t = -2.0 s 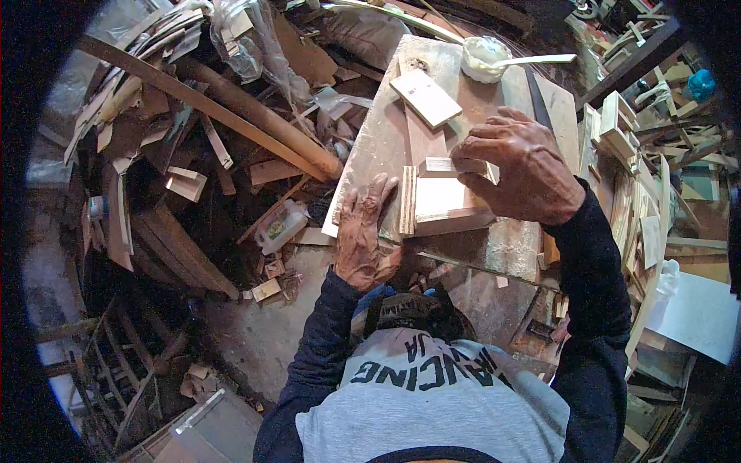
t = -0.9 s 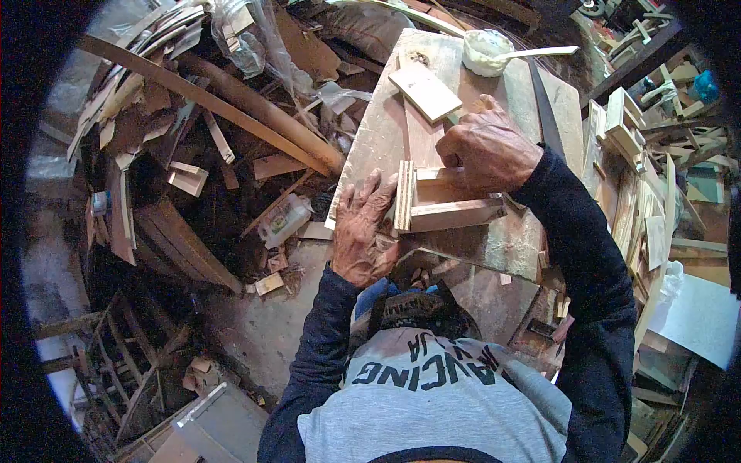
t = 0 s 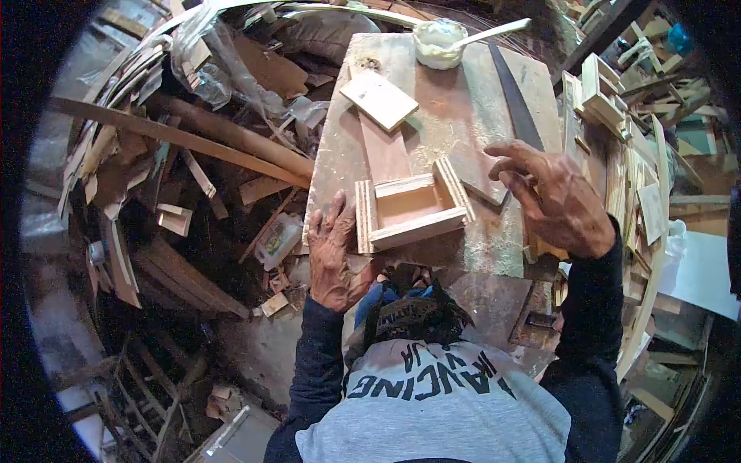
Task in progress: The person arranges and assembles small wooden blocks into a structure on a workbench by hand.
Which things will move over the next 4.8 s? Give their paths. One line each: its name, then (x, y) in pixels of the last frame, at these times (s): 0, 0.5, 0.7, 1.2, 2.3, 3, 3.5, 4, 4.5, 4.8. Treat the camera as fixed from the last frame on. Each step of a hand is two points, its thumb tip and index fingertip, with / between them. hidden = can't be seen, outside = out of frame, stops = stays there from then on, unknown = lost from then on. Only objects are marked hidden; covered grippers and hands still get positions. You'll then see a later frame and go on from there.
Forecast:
left hand: (384, 250)/(360, 201) (389, 255)/(362, 205) (385, 256)/(354, 211) (371, 255)/(348, 219) (372, 253)/(354, 198) (387, 254)/(361, 199) (384, 257)/(343, 210) (367, 258)/(323, 230) (382, 255)/(357, 220) (383, 256)/(354, 209)
right hand: (506, 174)/(497, 152) (514, 199)/(500, 162) (516, 207)/(506, 172) (496, 214)/(493, 171) (478, 190)/(465, 155) (485, 190)/(474, 155) (496, 220)/(492, 195) (487, 230)/(485, 211) (483, 227)/(477, 210) (481, 232)/(474, 211)

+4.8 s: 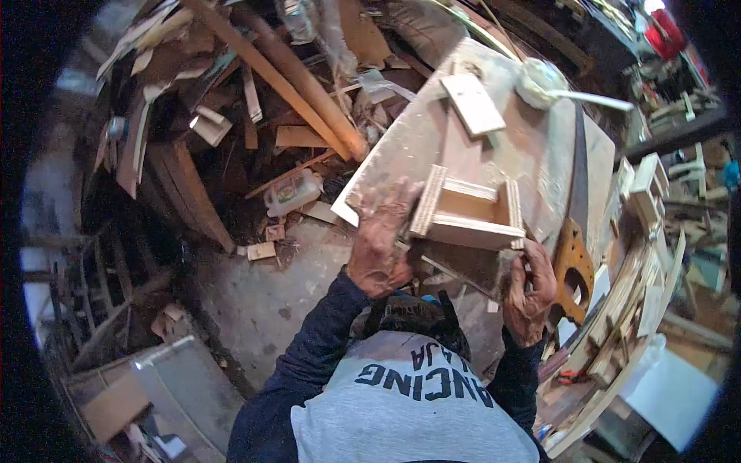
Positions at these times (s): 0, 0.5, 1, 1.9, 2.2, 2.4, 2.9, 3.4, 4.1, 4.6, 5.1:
left hand: (424, 244)/(418, 189) (415, 242)/(423, 195) (414, 243)/(421, 198) (410, 245)/(404, 216) (414, 245)/(409, 221) (415, 245)/(408, 218) (417, 243)/(390, 204) (423, 245)/(386, 199) (431, 245)/(386, 198) (417, 243)/(383, 195) (423, 249)/(415, 177)
right hand: (518, 260)/(521, 239) (518, 262)/(519, 237) (514, 260)/(520, 238) (518, 272)/(536, 241) (519, 269)/(537, 241) (517, 268)/(535, 240) (523, 268)/(540, 237) (523, 268)/(537, 239) (514, 284)/(522, 260) (522, 275)/(547, 243) (524, 275)/(546, 246)

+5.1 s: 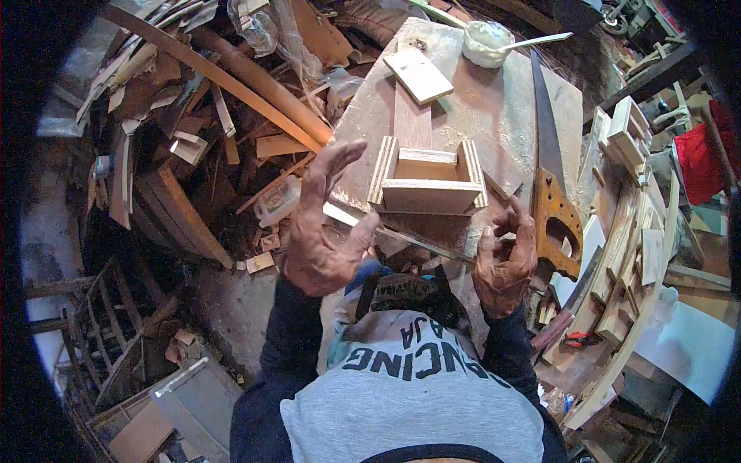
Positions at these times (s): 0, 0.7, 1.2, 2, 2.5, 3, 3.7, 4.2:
small narrow plywood block: (426, 162) (430, 165) (429, 151) (393, 108) (367, 116) stops
square plywood panel: (430, 197) (430, 197) (430, 197) (430, 197) (430, 197) (428, 202) (527, 137) (520, 141)
left hand: (372, 213)/(344, 142) (427, 154)/(423, 132) (430, 148)/(422, 139) (392, 105)/(394, 94) (365, 105)/(364, 103) (363, 111)/(363, 98) (360, 117)/(361, 92) (358, 146)/(331, 90)
right hand: (498, 231)/(514, 196) (493, 234)/(509, 200) (494, 241)/(497, 203) (498, 256)/(509, 210) (500, 218)/(509, 172) (477, 202)/(463, 185) (565, 132)/(563, 122) (568, 142)/(574, 124)

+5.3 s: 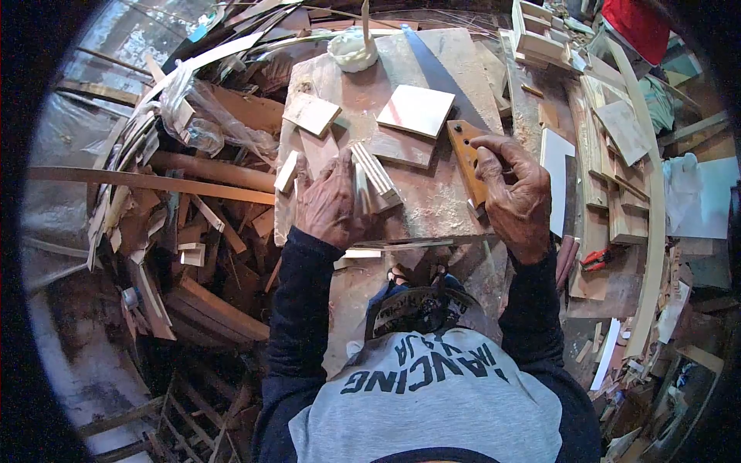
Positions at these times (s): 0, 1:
left hand: (364, 214)/(346, 156) (369, 218)/(353, 138)
right hand: (484, 151)/(479, 145) (482, 181)/(479, 171)

